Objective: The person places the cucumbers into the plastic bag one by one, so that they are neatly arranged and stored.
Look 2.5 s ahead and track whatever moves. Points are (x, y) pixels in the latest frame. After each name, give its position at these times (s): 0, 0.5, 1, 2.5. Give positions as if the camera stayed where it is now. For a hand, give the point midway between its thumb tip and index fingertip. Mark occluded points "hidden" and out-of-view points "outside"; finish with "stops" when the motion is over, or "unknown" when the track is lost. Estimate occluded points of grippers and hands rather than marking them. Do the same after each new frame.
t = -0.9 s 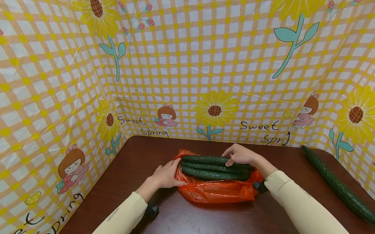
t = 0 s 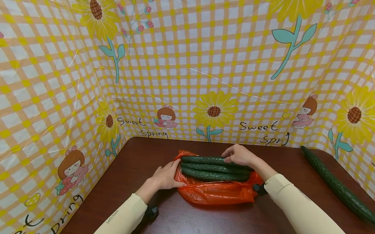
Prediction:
right hand: (232, 158) (248, 156) (274, 158) (333, 166)

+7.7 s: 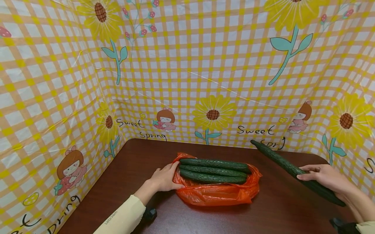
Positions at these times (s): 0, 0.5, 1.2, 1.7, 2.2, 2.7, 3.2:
long dark green cucumber: (296, 173) (286, 169) (268, 168) (252, 167) (234, 168) (221, 170) (215, 170)
right hand: (306, 169) (297, 167) (279, 166) (263, 166) (248, 167) (236, 170) (231, 170)

